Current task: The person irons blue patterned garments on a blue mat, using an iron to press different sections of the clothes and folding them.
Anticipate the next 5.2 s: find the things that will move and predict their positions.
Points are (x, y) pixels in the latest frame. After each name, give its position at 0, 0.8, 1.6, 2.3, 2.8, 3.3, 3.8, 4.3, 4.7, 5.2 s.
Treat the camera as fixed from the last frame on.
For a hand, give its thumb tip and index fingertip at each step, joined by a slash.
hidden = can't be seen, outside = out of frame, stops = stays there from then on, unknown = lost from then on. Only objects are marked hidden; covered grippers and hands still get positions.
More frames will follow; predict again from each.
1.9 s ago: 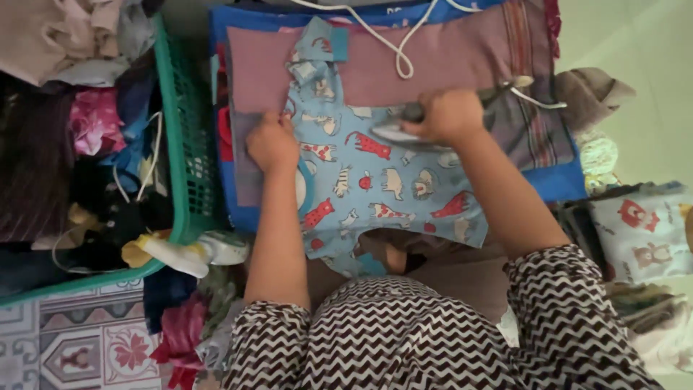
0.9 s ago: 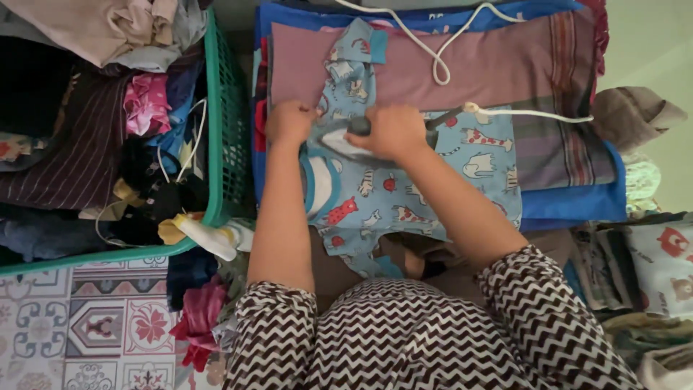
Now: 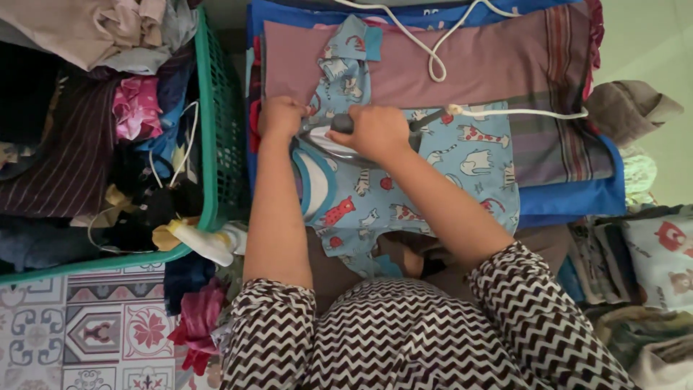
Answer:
dark grey clothes iron: (363, 139) (376, 134) (395, 163) (479, 144) (554, 97) (545, 46) (539, 58) stops
blue animal-print long-sleeve shirt: (398, 182) (397, 181) (399, 169) (399, 169) (399, 169) (399, 169) (403, 168) (406, 118) (395, 117) (387, 120)
left hand: (309, 109)/(304, 111) (308, 107)/(302, 109) (312, 101)/(289, 95) (389, 134)/(343, 107) (387, 134)/(344, 110) (372, 129)/(337, 107) (310, 116)/(303, 113) (284, 43)/(284, 38) (318, 110)/(292, 79) (315, 183)/(295, 162)
right hand: (330, 138)/(358, 126) (344, 132)/(372, 124) (358, 150)/(387, 142) (447, 122)/(476, 124) (529, 72)/(560, 74) (515, 32)/(552, 12) (474, 128)/(474, 113) (526, 19)/(528, 12) (488, 88)/(494, 80) (501, 152)/(511, 155)

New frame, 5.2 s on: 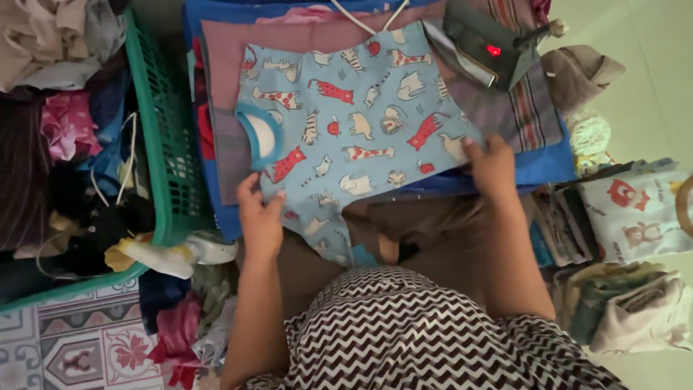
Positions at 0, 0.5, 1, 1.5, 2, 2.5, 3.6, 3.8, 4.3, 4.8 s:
dark grey clothes iron: (479, 46) (479, 46) (479, 46) (479, 46) (479, 46) (479, 46) (458, 92) (429, 137) (448, 140) (446, 140)
blue animal-print long-sleeve shirt: (349, 121) (353, 126) (353, 132) (356, 147) (370, 152) (353, 140) (349, 134) stops
left hand: (283, 193)/(259, 174) (283, 197)/(269, 174) (259, 151)/(246, 143) (282, 96)/(286, 86) (336, 179)/(343, 165) (260, 95)/(254, 88) (293, 112)/(269, 90) (376, 145)/(347, 108) (385, 152)/(355, 116) (382, 152)/(353, 116)
right hand: (464, 141)/(474, 143) (469, 154)/(481, 163) (455, 93)/(471, 88) (348, 80)/(353, 77) (307, 101)/(309, 97) outside (432, 73)/(456, 69) (412, 115)/(435, 112) (433, 114)/(457, 110) (434, 113)/(455, 111)

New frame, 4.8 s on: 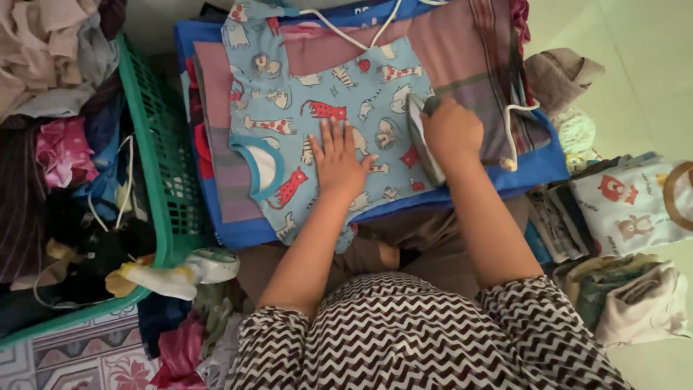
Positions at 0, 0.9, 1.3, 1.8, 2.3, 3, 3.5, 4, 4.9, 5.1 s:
dark grey clothes iron: (437, 139) (443, 105) (439, 127) (430, 132) (344, 156) (318, 158) (328, 194) (306, 208) (330, 202) (343, 201)
left hand: (376, 154)/(345, 120) (378, 149)/(347, 114) (373, 148)/(341, 117) (339, 165)/(299, 137) (314, 194)/(265, 171) (295, 199)/(251, 176) (290, 226)/(286, 228) (287, 243)/(289, 246) (283, 247)/(286, 247) (280, 245)/(282, 247)
right hand: (424, 113)/(445, 109) (421, 86)/(444, 78) (412, 119)/(438, 108) (403, 125)/(426, 113) (329, 149)/(342, 128) (304, 157)/(323, 138) (324, 198)/(331, 173) (300, 214)/(299, 190) (325, 215)/(331, 192) (336, 210)/(341, 189)

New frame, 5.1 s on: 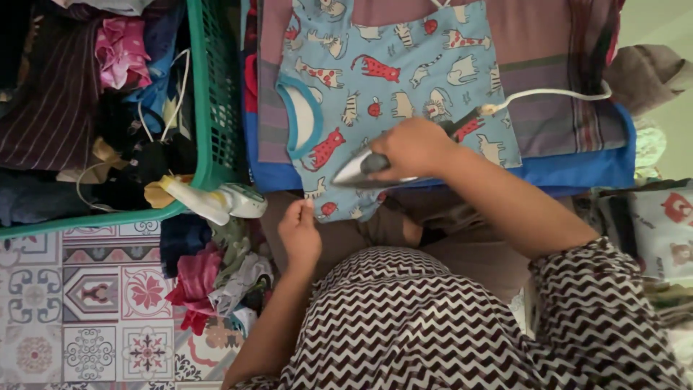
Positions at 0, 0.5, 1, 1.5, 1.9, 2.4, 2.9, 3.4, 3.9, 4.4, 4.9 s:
dark grey clothes iron: (394, 163) (410, 133) (369, 113) (469, 120) (487, 116) (533, 110) (437, 125) (440, 144) (456, 145) (512, 129) (412, 100)
blue animal-print long-sleeve shirt: (388, 107) (401, 102) stops
left hand: (309, 201)/(310, 203) (313, 186)/(293, 172) (310, 104)/(297, 73) (345, 103)/(307, 70) (388, 102)/(350, 67) (389, 99)/(350, 65) (354, 88)/(330, 65) (362, 93)/(336, 67) (361, 92)/(333, 67) (342, 92)/(332, 67) (347, 100)/(316, 74)
right hand: (375, 176)/(384, 155) (385, 121)/(409, 111) (342, 95)/(365, 89) (443, 93)/(468, 96) (459, 92)/(482, 93) (508, 81)/(535, 88) (401, 115)/(424, 103) (410, 164)/(426, 142) (428, 171)/(438, 152) (470, 138)/(493, 116) (377, 88)/(398, 82)

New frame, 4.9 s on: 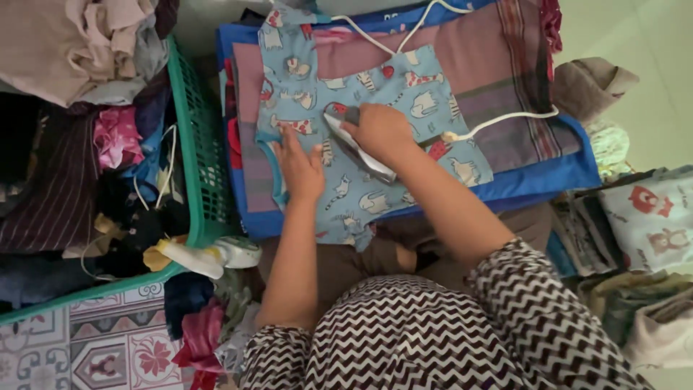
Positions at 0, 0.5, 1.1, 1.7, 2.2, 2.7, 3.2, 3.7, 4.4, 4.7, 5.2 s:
dark grey clothes iron: (368, 143) (370, 144) (398, 115) (443, 131) (499, 58) (487, 56) stops
blue animal-print long-sleeve shirt: (366, 146) (366, 146) (366, 146) (366, 146) (366, 146) (369, 139) (381, 143) (329, 51) (308, 110) (305, 112) (303, 115)
left hand: (319, 144)/(287, 125) (337, 117)/(296, 109) (359, 131)/(313, 111) (359, 131)/(314, 108) (357, 139)/(315, 117) (301, 184)/(257, 169) (300, 159)/(319, 134) outside (274, 156)/(277, 153) stops
right hand: (343, 131)/(363, 122) (339, 127)/(358, 118) (371, 100)/(392, 93) (420, 112)/(438, 109) (472, 41)/(492, 32) (453, 66)/(464, 63) (359, 229)/(356, 213) (446, 144)/(439, 116) (446, 140)/(459, 142) (449, 141)/(457, 139) (453, 119)/(470, 102)

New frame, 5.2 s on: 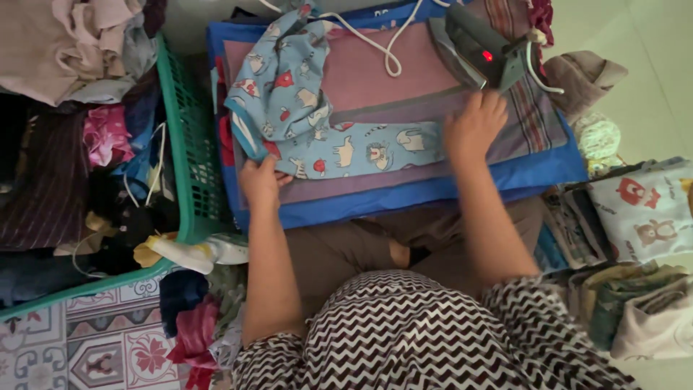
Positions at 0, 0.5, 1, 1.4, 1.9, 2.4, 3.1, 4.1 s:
dark grey clothes iron: (476, 50) (456, 62) (377, 134) (371, 137) (354, 143) (342, 141) (400, 137) (443, 129)
left hand: (272, 152)/(272, 150) (281, 156)/(272, 152) (276, 164)/(267, 156) (276, 161)/(267, 154) (279, 160)/(267, 149) (282, 161)/(271, 152) (278, 161)/(268, 153) (269, 157)/(255, 148)
right hand: (452, 114)/(469, 96) (430, 37)/(458, 17) (345, 122)/(375, 116) (342, 131)/(369, 119) (329, 152)/(346, 129) (319, 152)/(337, 130) (368, 140)/(398, 131) (409, 129)/(438, 118)

